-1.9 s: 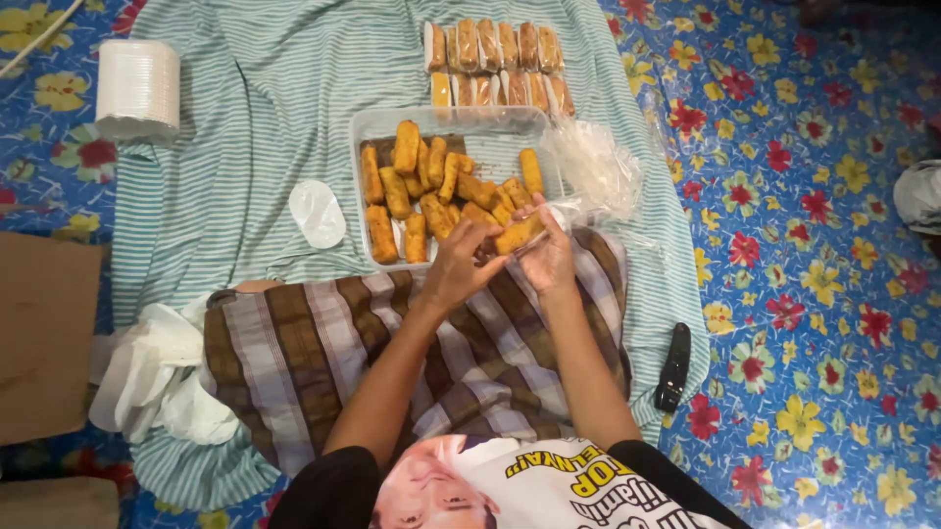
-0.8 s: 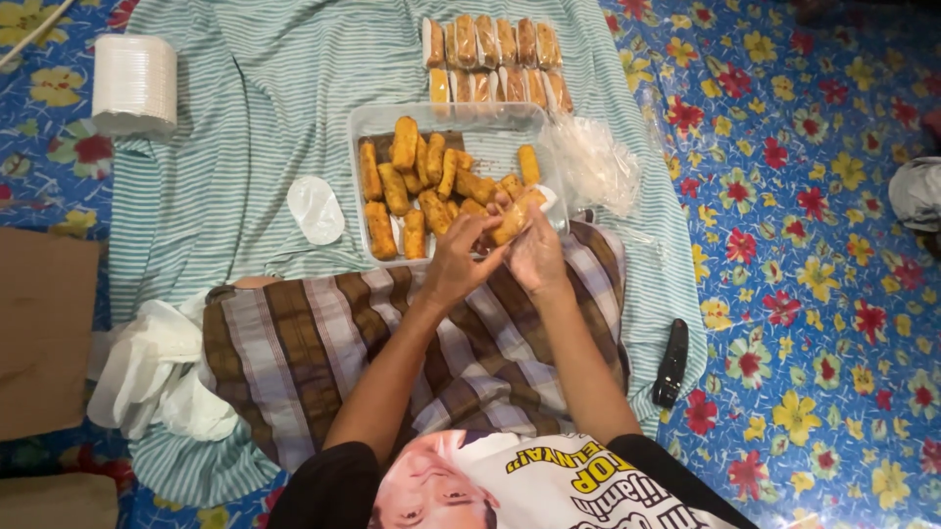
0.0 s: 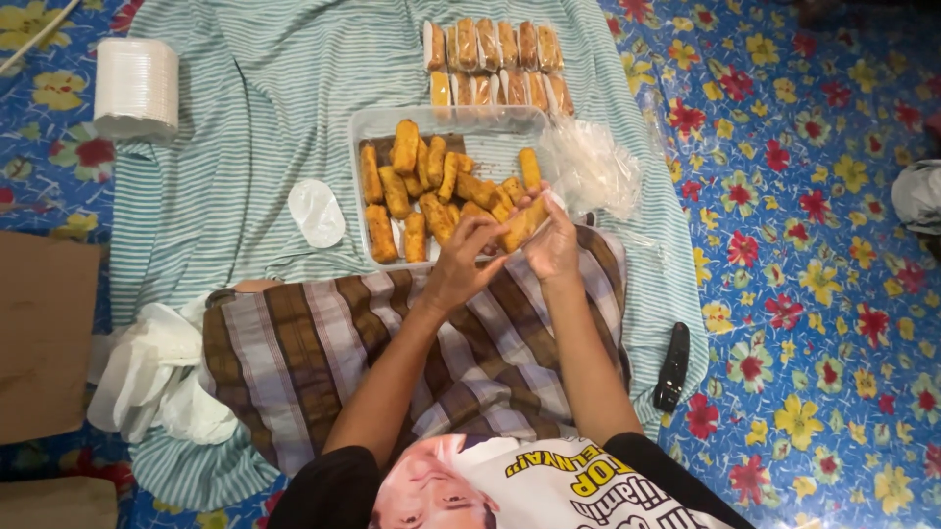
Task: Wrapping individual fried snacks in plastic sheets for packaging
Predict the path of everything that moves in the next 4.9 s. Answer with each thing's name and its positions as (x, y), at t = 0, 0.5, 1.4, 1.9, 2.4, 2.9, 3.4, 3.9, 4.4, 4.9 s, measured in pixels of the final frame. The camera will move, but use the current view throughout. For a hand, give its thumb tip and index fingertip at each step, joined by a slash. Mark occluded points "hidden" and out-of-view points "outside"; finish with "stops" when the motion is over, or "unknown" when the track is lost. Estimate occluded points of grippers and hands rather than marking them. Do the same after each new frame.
fried snack on white liner in clear plastic wrapper: (525, 222) (524, 221) (523, 220) (518, 218) (516, 213) (513, 208) (510, 200) stops
left hand: (508, 255)/(509, 227) (507, 250)/(508, 229) (505, 249)/(501, 230) (504, 248)/(495, 223) (498, 238)/(490, 218) (502, 241)/(489, 211) (501, 239)/(496, 219) (497, 236)/(489, 212) (497, 237)/(483, 216) (491, 232)/(478, 224)
right hand: (546, 193)/(541, 180) (541, 195)/(535, 181) (531, 199)/(527, 186) (525, 200)/(513, 196) (509, 210)/(501, 203) (500, 214)/(494, 200) (533, 185)/(497, 172) (506, 192)/(509, 164) (488, 209)/(493, 186) (481, 222)/(495, 194)

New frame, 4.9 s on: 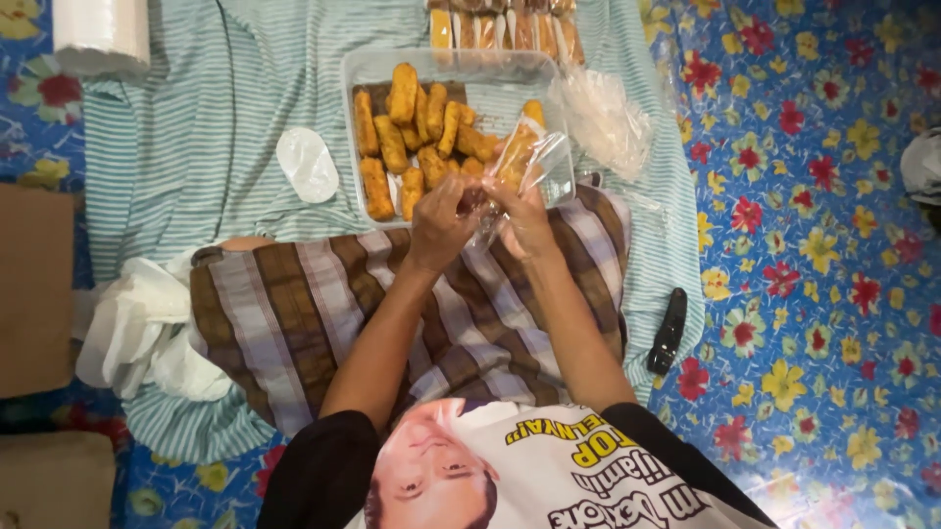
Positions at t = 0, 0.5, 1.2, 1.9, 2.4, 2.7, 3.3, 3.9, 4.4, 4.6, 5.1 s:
fried snack on white liner in clear plastic wrapper: (516, 157) (519, 165) (535, 168) (502, 227) (502, 253) (500, 244) (510, 244) stops
left hand: (493, 193)/(480, 184) (499, 199)/(484, 191) (515, 224)/(498, 199) (500, 203)/(496, 176) (504, 226)/(505, 219) (494, 216)/(489, 217) (492, 217)/(476, 218) (492, 213)/(481, 212) (485, 211)/(470, 218) (485, 212)/(469, 220) (488, 210)/(475, 214)
right hand: (482, 182)/(498, 152) (483, 189)/(496, 170) (507, 175)/(510, 168) (495, 265)/(494, 243) (504, 290)/(490, 262) (508, 255)/(504, 227) (527, 231)/(531, 233) (531, 226)/(536, 229) (528, 228)/(537, 236) stops

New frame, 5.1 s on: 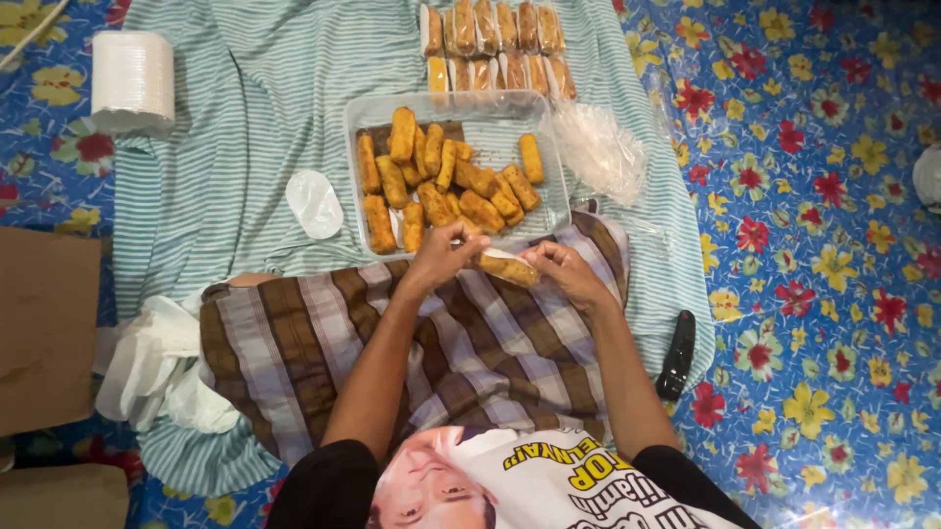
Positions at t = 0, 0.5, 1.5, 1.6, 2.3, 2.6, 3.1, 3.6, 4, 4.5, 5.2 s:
left hand: (485, 239)/(473, 243) (482, 240)/(468, 252) (489, 245)/(481, 243) (491, 245)/(482, 245) (481, 237)/(470, 247) (481, 239)/(470, 250) (477, 243)/(479, 241) (480, 247)/(491, 225) (507, 275)/(508, 226) (512, 285)/(515, 243) (511, 276)/(511, 241)

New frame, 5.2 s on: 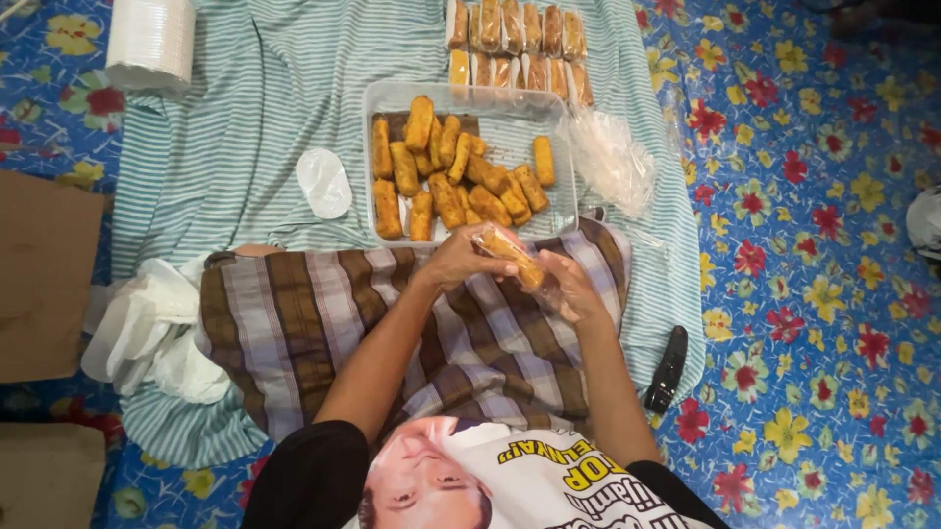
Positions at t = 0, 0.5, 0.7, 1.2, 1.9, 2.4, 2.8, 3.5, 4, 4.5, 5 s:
fried snack on white liner in clear plastic wrapper: (510, 257) (505, 253) (503, 251) (509, 264) (512, 266) (511, 274) (512, 246) (514, 187) (539, 226) (543, 234) (547, 233)
left hand: (517, 274)/(520, 240) (511, 269)/(512, 235) (509, 263)/(509, 231) (516, 282)/(521, 246) (508, 260)/(510, 234) (508, 246)/(508, 230) (477, 204)/(474, 206) (474, 195)/(471, 191) (474, 209)/(463, 214) (465, 219)/(459, 203) (472, 241)/(460, 227)
right hand: (538, 253)/(532, 259) (537, 251)/(533, 272) (538, 255)/(536, 280) (545, 258)/(541, 228) (497, 291)/(495, 271) (497, 288)/(496, 272) (495, 259)/(500, 247) (497, 209)/(505, 183) (530, 240)/(533, 223) (537, 242)/(535, 226) (540, 236)/(537, 222)

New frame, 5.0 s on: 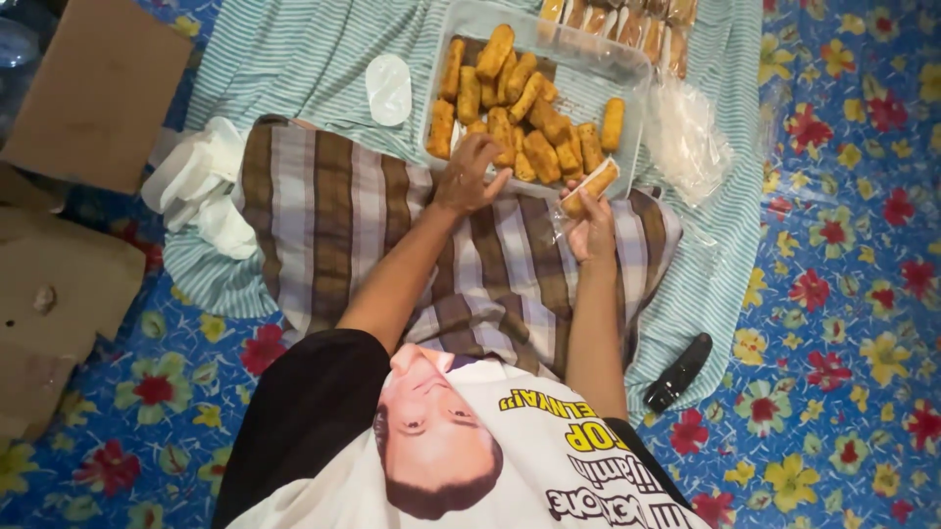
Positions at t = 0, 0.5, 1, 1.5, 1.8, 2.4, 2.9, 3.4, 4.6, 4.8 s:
fried snack on white liner in clear plastic wrapper: (590, 188) (598, 193) (607, 201) (614, 205) (620, 217) (618, 213) (598, 195) (587, 173) (570, 160) (568, 159)
clear plastic tub of fried snacks: (531, 106) (531, 106) (531, 106) (531, 106) (531, 106) (531, 106) (531, 106) (531, 134) stops
left hand: (511, 172)/(502, 153) (501, 184)/(495, 167) (508, 216)/(500, 210) (521, 220)/(504, 224) (523, 221)/(513, 217) (514, 184)/(516, 181) (504, 210)/(515, 207) (513, 220)/(512, 212) (537, 181)/(538, 167) (532, 177)/(535, 170)
right hand: (581, 189)/(583, 176) (590, 190)/(591, 181) (604, 195)/(604, 189) (606, 206)/(609, 198) (621, 215)/(617, 207) (631, 217)/(613, 203) (615, 201)/(592, 181) (599, 182)/(583, 164) (549, 174)/(560, 156) (547, 174)/(560, 156)

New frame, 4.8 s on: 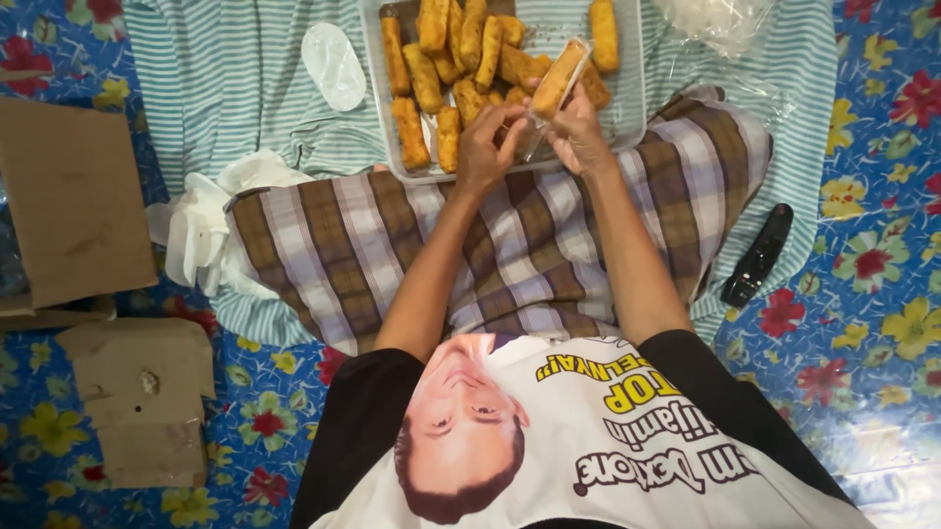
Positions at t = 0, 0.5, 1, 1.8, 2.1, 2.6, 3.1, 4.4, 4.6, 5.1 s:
fried snack on white liner in clear plastic wrapper: (559, 79) (558, 79) (556, 79) (567, 75) (564, 70) (556, 71) (556, 73) (532, 90) (528, 87) (526, 83)
left hand: (522, 120)/(523, 110) (519, 118)/(519, 112) (530, 127)/(532, 116) (527, 127)/(525, 118) (529, 122)/(521, 109) (521, 127)/(529, 114) (541, 134)/(544, 120) (515, 120)/(525, 120) (523, 120)/(522, 108) (524, 119)/(520, 102)
right hand: (540, 107)/(549, 73) (538, 111)/(550, 68) (532, 111)/(550, 68) (537, 108)/(563, 61) (533, 107)/(557, 61) (527, 110)/(547, 68) (525, 111)/(551, 62) (528, 97)/(520, 85) (526, 101)/(524, 76) (524, 101)/(521, 71)

